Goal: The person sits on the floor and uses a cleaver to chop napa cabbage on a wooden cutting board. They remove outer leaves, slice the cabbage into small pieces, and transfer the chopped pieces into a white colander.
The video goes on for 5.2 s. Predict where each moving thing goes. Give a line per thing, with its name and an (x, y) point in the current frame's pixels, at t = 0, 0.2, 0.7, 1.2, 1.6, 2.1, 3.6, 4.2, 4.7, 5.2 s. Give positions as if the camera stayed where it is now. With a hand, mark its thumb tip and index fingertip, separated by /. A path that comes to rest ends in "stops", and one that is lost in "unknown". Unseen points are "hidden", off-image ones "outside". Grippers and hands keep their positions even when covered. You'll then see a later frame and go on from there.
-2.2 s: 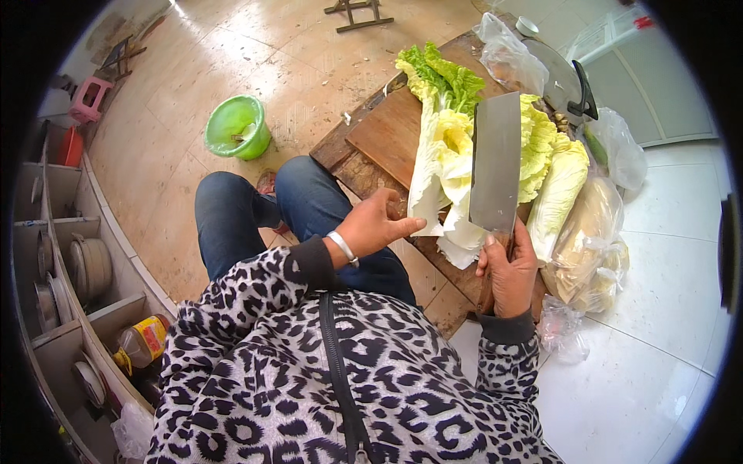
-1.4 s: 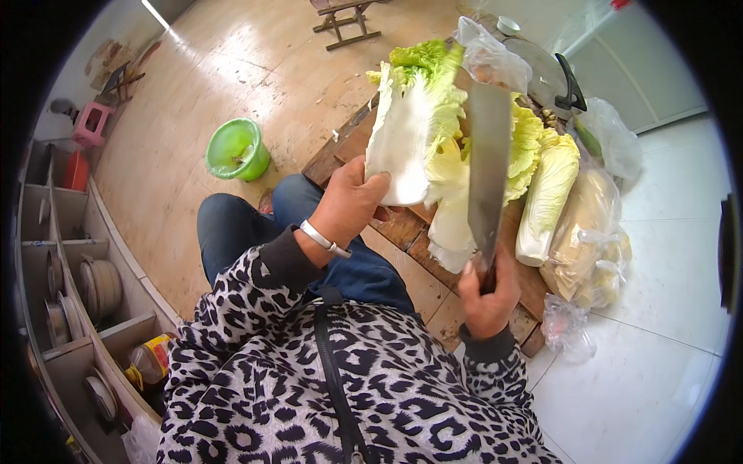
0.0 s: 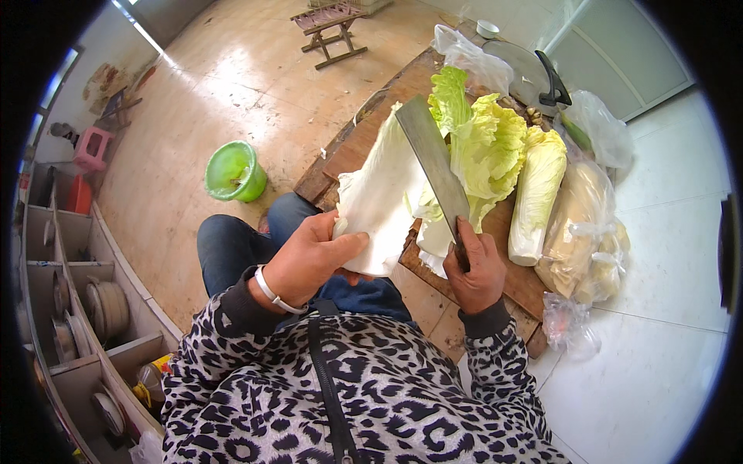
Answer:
steel cleaver with wooden handle: (434, 168) (461, 165) (489, 153) (469, 189) (493, 179) (302, 222) (434, 144) (429, 152) (439, 158) (388, 160)
napa cabbage leaf with green tip: (385, 191) (384, 198) (366, 187) (369, 191) (390, 170) (384, 149) (369, 169) (351, 168) (309, 147) (291, 144)
left hand: (368, 236)/(375, 232) (352, 248)/(363, 241) (312, 234)/(325, 229) (315, 229)/(336, 224) (331, 216)/(340, 202) (327, 199)/(325, 174) (321, 206)/(325, 177) (301, 204)/(303, 177) (256, 172)/(248, 161) (249, 173)/(251, 168)
right hand: (458, 250)/(464, 217) (462, 239)/(474, 207) (487, 237)/(496, 205) (468, 254)/(474, 231) (480, 253)/(491, 226) (395, 307)/(370, 280) (445, 241)/(454, 202) (441, 234)/(448, 199) (445, 233)/(454, 203) (414, 258)/(416, 220)

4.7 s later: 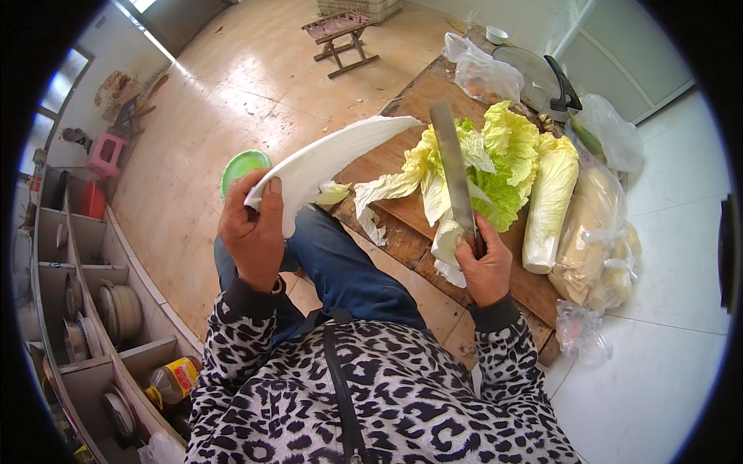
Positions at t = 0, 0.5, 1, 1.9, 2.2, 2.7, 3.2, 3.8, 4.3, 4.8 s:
steel cleaver with wooden handle: (453, 168) (403, 171) (312, 215) (463, 149) (472, 144) (535, 169) (551, 180) (551, 184) (541, 184) (535, 183)
napa cabbage leaf with green tip: (325, 157) (306, 153) (367, 134) (240, 174) (238, 192) stops
bunch of leafy cabbage pieces: (447, 176) (447, 176) (447, 176) (447, 176) (447, 176) (447, 176) (475, 167) (470, 159) (457, 137) (450, 142)
left hand: (274, 184)/(266, 173) (266, 183)/(269, 178) (296, 210)/(316, 199) (219, 181)/(225, 187) (256, 171)/(256, 174) (379, 195)/(378, 179) (449, 145)/(447, 126) (459, 213)/(474, 171) (432, 163)/(445, 139) (435, 232)/(422, 208)
right hand: (460, 242)/(468, 213) (429, 268)/(432, 230) (393, 272)/(366, 250) (469, 220)/(480, 194) (478, 224)/(488, 199) (524, 239)/(537, 213) (536, 246)/(547, 223) (535, 250)/(547, 226) (528, 249)/(539, 226) (523, 249)/(534, 225)

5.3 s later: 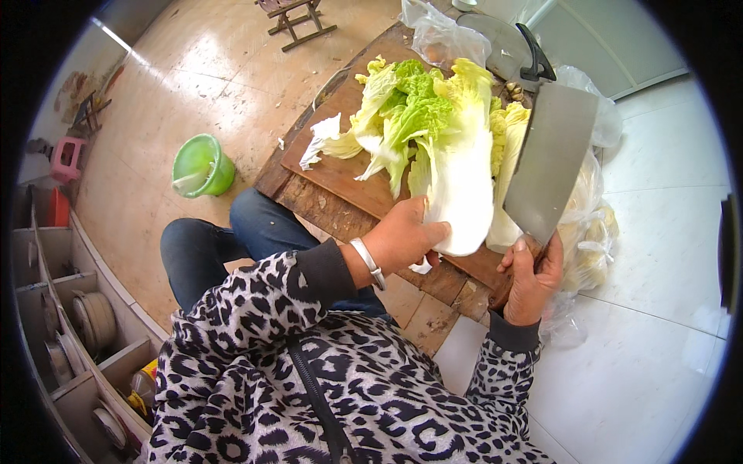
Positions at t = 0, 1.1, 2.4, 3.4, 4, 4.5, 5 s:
steel cleaver with wooden handle: (549, 165) (378, 233) (402, 169) (309, 205) (311, 204) (426, 152) (448, 133)
pale napa cabbage leaf with broad white stem: (462, 174) (428, 151) (360, 204) (362, 191) (354, 193) (333, 213) (325, 184)
left hand: (445, 227)/(441, 223) (394, 216)/(400, 197) (330, 244)/(338, 226) (297, 224)/(298, 205) (301, 247)/(302, 225) (286, 236)/(282, 221) (254, 195)/(254, 191)
right hand: (520, 242)/(538, 216) (448, 321)/(442, 296) (445, 260)/(448, 228) (402, 314)/(396, 283) (394, 290)/(376, 259) (445, 232)/(449, 201) (452, 235)/(465, 197)

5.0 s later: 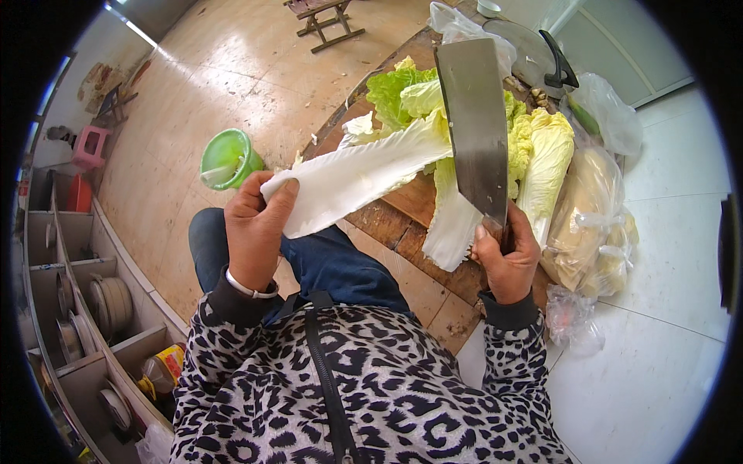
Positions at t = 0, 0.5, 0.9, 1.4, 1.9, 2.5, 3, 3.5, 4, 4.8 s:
steel cleaver with wooden handle: (476, 133) (462, 158) (458, 159) (469, 132) (476, 131) (543, 159) (564, 182) (555, 182) (434, 217) (497, 174)
pale napa cabbage leaf with broad white stem: (360, 174) (355, 171) (348, 149) (295, 138) (201, 168) (218, 176) stops
frilly yellow napa cabbage leaf: (455, 206) (455, 206) (455, 206) (455, 206) (455, 206) (455, 206) (481, 189) (473, 182) (461, 184) (397, 224)
left hand: (289, 182)/(289, 179) (283, 180)/(284, 174) (281, 171)/(284, 170) (233, 166)/(237, 160) (185, 171)/(188, 181) (410, 247)/(401, 244) (461, 237)/(458, 239) (453, 199)/(464, 207) (404, 223)/(418, 224) (368, 257)/(380, 259)
right hand: (478, 232)/(491, 196) (466, 240)/(475, 211) (463, 232)/(471, 204) (478, 226)/(484, 197) (484, 220)/(495, 189) (528, 237)/(542, 211) (541, 254)/(556, 229) (526, 278)/(544, 251) (482, 298)/(480, 270) (495, 249)/(507, 223)

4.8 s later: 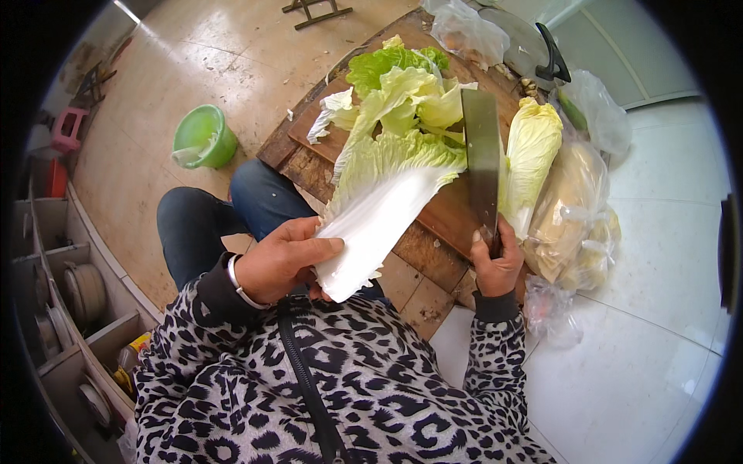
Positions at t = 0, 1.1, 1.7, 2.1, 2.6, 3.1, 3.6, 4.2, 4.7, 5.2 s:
steel cleaver with wooden handle: (482, 160) (492, 153) (320, 212) (435, 163) (416, 166) (470, 168) (468, 147) (489, 152) (495, 231) (492, 226)
frilly yellow napa cabbage leaf: (383, 209) (362, 187) (374, 168) (360, 179) (352, 204) (198, 126) (174, 144) (195, 150) stops
bunch of leafy cabbage pieces: (397, 93) (397, 93) (397, 93) (397, 93) (397, 93) (397, 93) (397, 93) (397, 93) (412, 127) (408, 128)
left hand: (343, 242)/(355, 244) (335, 205)/(339, 203) (324, 226)/(320, 213) (313, 226)/(319, 202) (296, 241)/(313, 217) (156, 179)/(152, 166) (152, 145)/(152, 154) (165, 162)/(168, 160) (411, 226)/(428, 164) (377, 183)/(368, 130)
right hand: (475, 237)/(489, 211) (475, 267)/(492, 232) (406, 293)/(390, 267) (455, 251)/(462, 215) (449, 264)/(452, 226) (463, 249)/(478, 222) (469, 233)/(486, 205) (478, 239)/(496, 210) (473, 293)/(488, 270) (472, 281)/(483, 263)

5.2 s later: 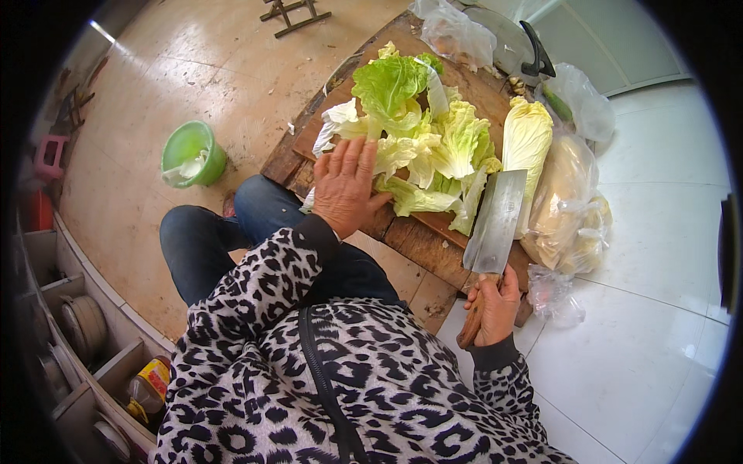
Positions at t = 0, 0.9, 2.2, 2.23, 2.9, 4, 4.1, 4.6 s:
steel cleaver with wooden handle: (496, 224) (482, 206) (458, 152) (459, 153) (435, 130) (491, 175) (481, 171) (461, 202)
bunch of leafy cabbage pieces: (412, 137) (417, 131) (425, 139) (425, 139) (415, 138) (441, 104) (438, 107) (414, 149)
left hand: (384, 191)/(374, 140) (397, 105)/(370, 91) (432, 148)/(434, 138) (431, 148)/(433, 138) (433, 206)/(429, 137) (438, 95)/(446, 61) (438, 102)/(446, 70) (439, 178)/(440, 134)
right hand: (482, 276)/(490, 258) (466, 254)/(473, 242) (488, 210)/(487, 182) (487, 208)/(487, 181) (462, 183)/(463, 163) (482, 213)/(483, 219) (473, 208)/(473, 212) (457, 254)/(455, 248)

